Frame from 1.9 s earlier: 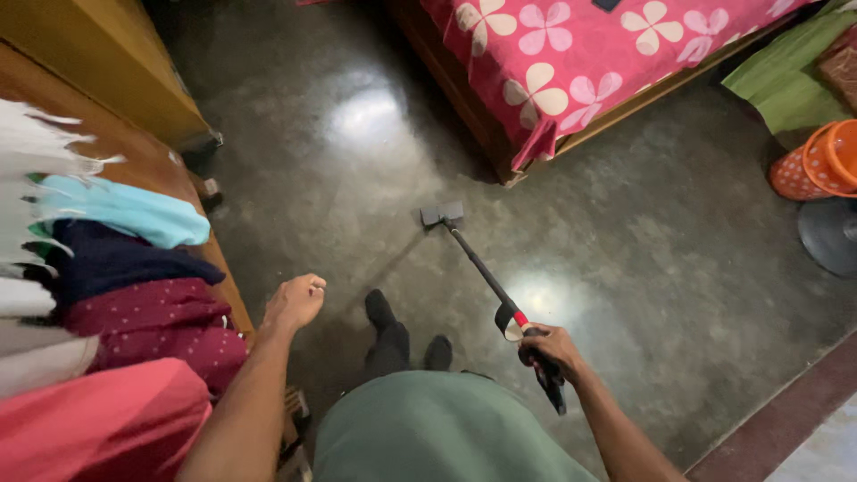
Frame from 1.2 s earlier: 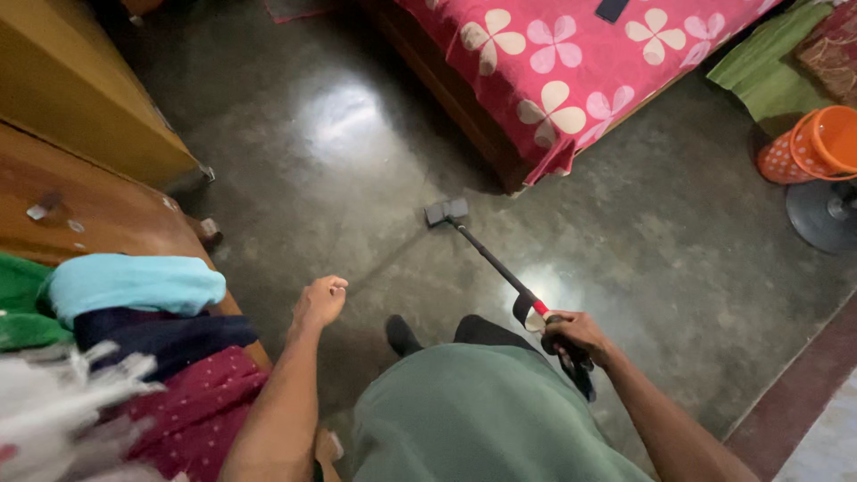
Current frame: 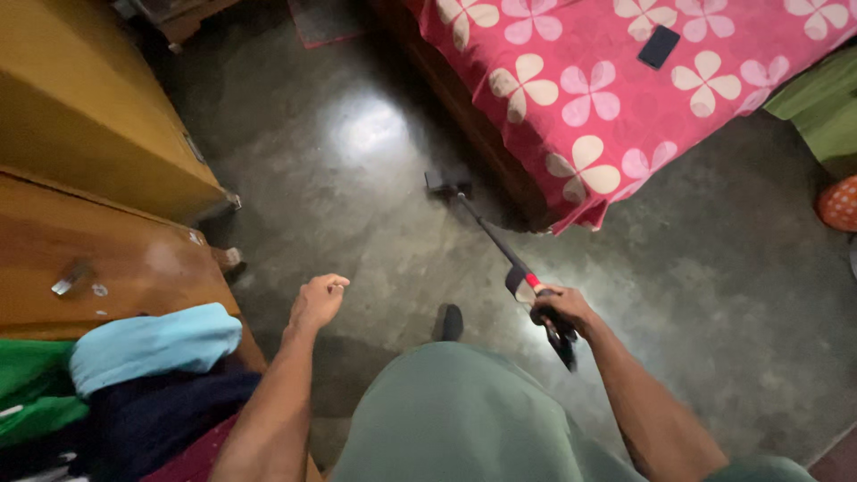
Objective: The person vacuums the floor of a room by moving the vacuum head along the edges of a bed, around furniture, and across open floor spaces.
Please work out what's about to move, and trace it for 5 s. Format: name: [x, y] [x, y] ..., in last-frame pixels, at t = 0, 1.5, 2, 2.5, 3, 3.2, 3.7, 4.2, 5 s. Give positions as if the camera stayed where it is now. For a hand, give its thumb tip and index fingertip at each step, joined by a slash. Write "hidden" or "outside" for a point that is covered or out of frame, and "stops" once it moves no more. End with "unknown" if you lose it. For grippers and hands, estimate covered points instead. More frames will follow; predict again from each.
black and red stick vacuum cleaner: [517, 262] [489, 283] [472, 318] [455, 358] [435, 370] [410, 402] [417, 366] [406, 404] [415, 376]
left hand: [339, 288]/[344, 281] [322, 251]/[332, 248] [326, 275]/[339, 272] [285, 280]/[297, 274] [262, 293]/[276, 288] [237, 296]/[250, 290] [238, 280]/[252, 275] [226, 258]/[241, 253] [248, 256]/[260, 254]
right hand: [537, 302]/[533, 298] [494, 327]/[491, 322] [473, 364]/[473, 360] [445, 408]/[450, 399] [420, 407]/[419, 409] [391, 451]/[396, 442] [393, 402]/[400, 405] [390, 455]/[399, 441] [400, 423]/[404, 415]

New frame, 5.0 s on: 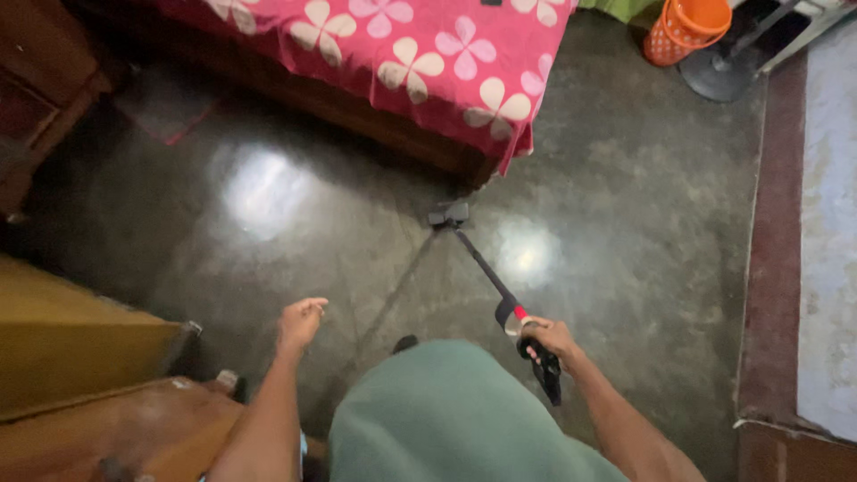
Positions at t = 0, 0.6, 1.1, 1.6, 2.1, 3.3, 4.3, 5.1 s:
black and red stick vacuum cleaner: [505, 293] [502, 289] [497, 279] [503, 297] [496, 287] [492, 275] [449, 238] [414, 222]
left hand: [316, 305]/[322, 299] [324, 299]/[329, 290] [326, 306]/[333, 297] [334, 311]/[340, 303] [335, 312]/[342, 303] [319, 327]/[324, 318] [308, 361]/[311, 350] [272, 342]/[277, 332]
right hand: [523, 330]/[518, 326] [516, 324]/[514, 316] [512, 316]/[510, 308] [518, 336]/[517, 325] [509, 326]/[507, 316] [512, 311]/[508, 306] [478, 265]/[476, 266] [447, 249]/[441, 245]

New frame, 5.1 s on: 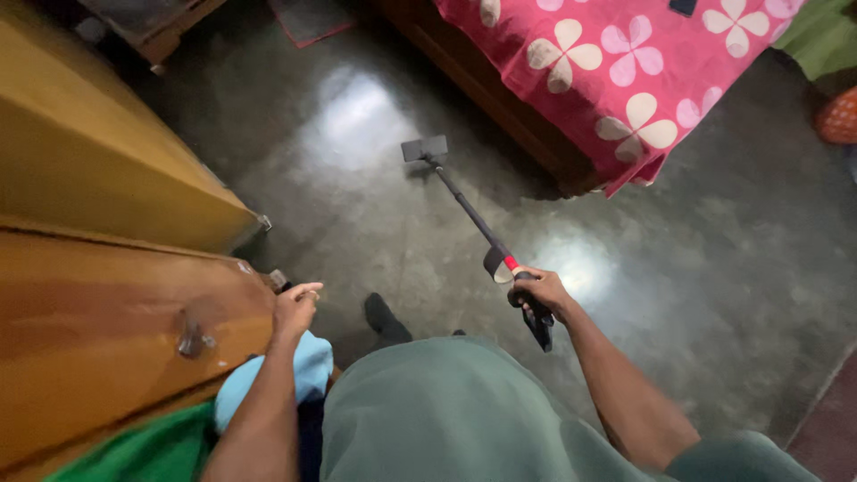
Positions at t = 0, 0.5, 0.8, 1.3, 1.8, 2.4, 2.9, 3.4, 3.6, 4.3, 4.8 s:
black and red stick vacuum cleaner: [495, 244] [467, 258] [445, 237] [438, 197] [443, 176] [428, 103] [424, 91] [400, 89] [384, 79] [375, 94] [371, 80]
left hand: [311, 294]/[319, 287] [288, 247]/[293, 241] [272, 231]/[278, 223] [246, 198]/[248, 192] [241, 169]/[238, 164] [257, 135]/[253, 131] [254, 111]/[252, 108] [235, 110]/[234, 108] [239, 114]/[239, 111] [242, 111]/[245, 109] [235, 110]/[238, 107]
right hand: [517, 287]/[512, 278] [484, 302]/[480, 292] [461, 279]/[461, 265] [455, 236]/[452, 233] [461, 212]/[460, 203] [450, 137]/[446, 136] [441, 119]/[440, 118] [409, 122]/[412, 123] [397, 113]/[397, 111] [385, 127]/[389, 126] [383, 109]/[385, 108]

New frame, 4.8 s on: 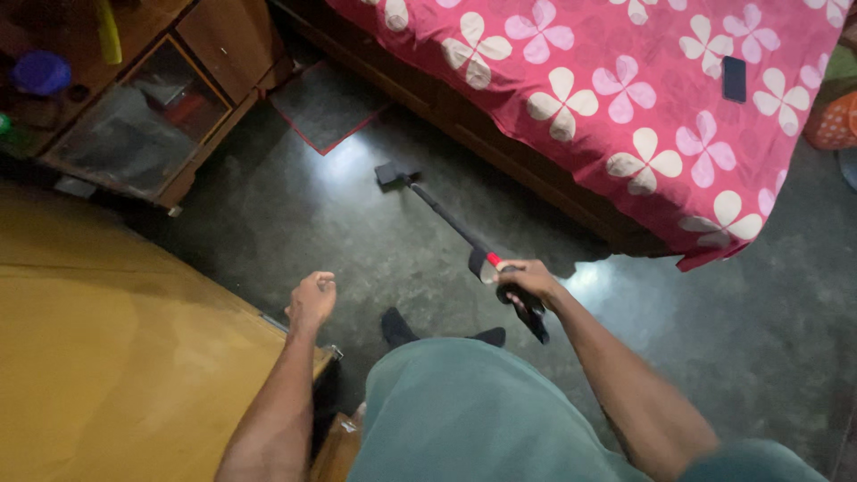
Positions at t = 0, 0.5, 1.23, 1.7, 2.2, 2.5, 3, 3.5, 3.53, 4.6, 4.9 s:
black and red stick vacuum cleaner: [477, 245] [486, 244] [480, 251] [470, 251] [464, 243] [446, 244] [412, 229] [370, 224] [370, 221] [384, 185] [382, 190]
left hand: [332, 285]/[330, 276] [343, 281]/[342, 272] [364, 277]/[368, 265] [441, 281]/[449, 267] [464, 252]/[456, 245] [472, 250]/[459, 257] [420, 256]/[413, 262] [354, 268]/[354, 254] [351, 267]/[352, 251] [365, 227]/[366, 203] [363, 227]/[362, 202]
right hand: [498, 280]/[494, 271] [503, 278]/[499, 270] [489, 275]/[483, 278] [472, 258]/[473, 271] [489, 232]/[464, 259] [475, 228]/[448, 252] [480, 240]/[478, 240] [535, 273]/[532, 265] [537, 274]/[534, 266] [542, 252]/[538, 249] [542, 249]/[538, 245]

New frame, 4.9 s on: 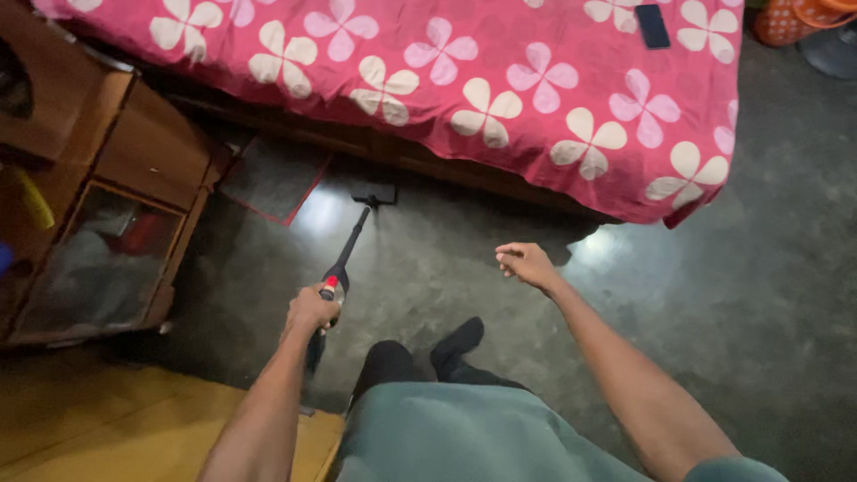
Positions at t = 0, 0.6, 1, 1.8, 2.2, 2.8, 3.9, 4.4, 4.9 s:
black and red stick vacuum cleaner: [337, 270] [304, 265] [302, 256] [304, 271] [288, 305] [305, 281] [281, 297] [289, 273] [278, 268]
left hand: [332, 311]/[326, 286] [301, 300]/[298, 287] [295, 291]/[294, 283] [303, 302]/[306, 295] [280, 346]/[282, 320] [296, 315]/[302, 309] [269, 339]/[274, 322] [284, 305]/[284, 297] [271, 301]/[275, 293]
right hand: [499, 257]/[496, 253] [470, 273]/[470, 269] [461, 282]/[463, 275] [450, 284]/[451, 280] [456, 300]/[457, 296] [474, 313]/[475, 304] [485, 315]/[486, 308] [481, 315]/[483, 306] [478, 315]/[479, 308]

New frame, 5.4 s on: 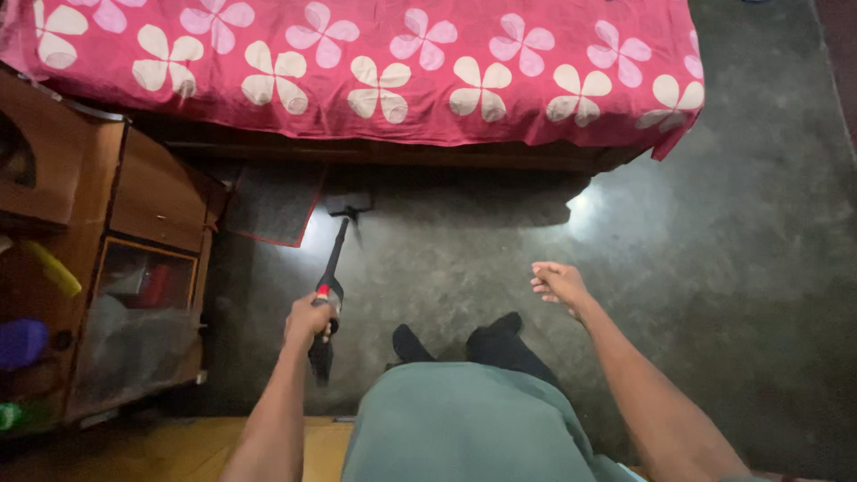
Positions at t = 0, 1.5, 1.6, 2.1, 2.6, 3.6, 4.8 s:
black and red stick vacuum cleaner: [328, 276] [431, 254] [438, 263] [448, 239] [451, 276] [450, 248] [457, 264]
left hand: [332, 311]/[325, 298] [444, 285]/[429, 276] [450, 301]/[431, 287] [460, 264]/[449, 262] [463, 312]/[444, 298] [457, 280]/[449, 275] [466, 291]/[461, 288]
right hand: [538, 271]/[532, 267] [596, 227]/[586, 226] [598, 231]/[590, 230] [595, 211]/[587, 211] [600, 254]/[594, 254] [610, 236]/[601, 231] [615, 283]/[606, 278]

